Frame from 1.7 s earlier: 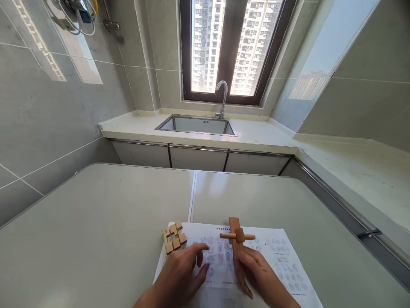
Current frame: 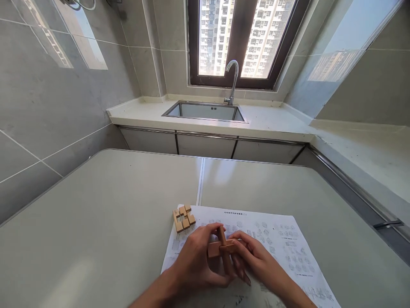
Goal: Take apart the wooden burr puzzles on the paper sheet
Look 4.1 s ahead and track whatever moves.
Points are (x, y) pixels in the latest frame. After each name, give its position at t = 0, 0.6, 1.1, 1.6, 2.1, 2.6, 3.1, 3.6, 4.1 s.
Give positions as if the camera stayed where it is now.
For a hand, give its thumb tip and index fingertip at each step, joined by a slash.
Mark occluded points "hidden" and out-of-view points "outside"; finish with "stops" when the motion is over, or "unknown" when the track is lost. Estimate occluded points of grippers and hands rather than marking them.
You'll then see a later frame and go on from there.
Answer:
brown notched wooden puzzle slat: (219, 248) (221, 253) (219, 249) (221, 248) (222, 254) (225, 264) (222, 262) (252, 229) (236, 233)
brown wooden puzzle slat with side cut: (225, 250) (227, 253) (225, 250) (225, 253) (224, 250) (226, 249) (227, 258) (221, 246) (220, 242)
brown slotted wooden puzzle slat: (228, 247) (230, 252) (229, 245) (232, 246) (233, 251) (233, 262) (234, 262) (222, 246) (221, 243)
left hand: (228, 275)/(226, 231) (223, 271)/(227, 233) (227, 275)/(224, 230) (228, 278)/(226, 234) (226, 269)/(224, 228) (226, 273)/(232, 237) (229, 295)/(230, 235) (226, 272)/(221, 224) (226, 268)/(217, 221)
right hand: (233, 238)/(227, 249) (236, 242)/(230, 252) (239, 242)/(230, 240) (234, 247)/(231, 249) (237, 253)/(234, 250) (231, 271)/(224, 259) (238, 267)/(229, 259) (256, 232)/(248, 233) (240, 235)/(236, 234)

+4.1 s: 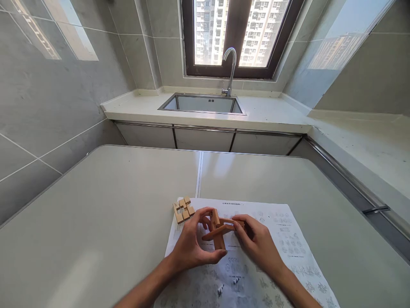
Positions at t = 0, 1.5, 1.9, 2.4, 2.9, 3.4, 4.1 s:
brown wooden puzzle slat with side cut: (217, 231) (220, 232) (219, 232) (220, 232) (224, 228) (224, 227) (227, 247)
brown slotted wooden puzzle slat: (218, 232) (220, 237) (221, 242) (224, 245) (252, 242) (244, 211) (233, 217)
left hand: (223, 253)/(215, 212) (224, 251)/(220, 215) (225, 250)/(225, 215) (226, 260)/(231, 223) (218, 231)/(227, 221) (219, 231)/(220, 235) (224, 245)/(220, 247)
right hand: (236, 223)/(232, 223) (235, 236)/(230, 237) (236, 239)/(231, 240) (239, 237)/(233, 241) (253, 221)/(245, 230) (255, 208)/(251, 210) (240, 219)/(237, 215)

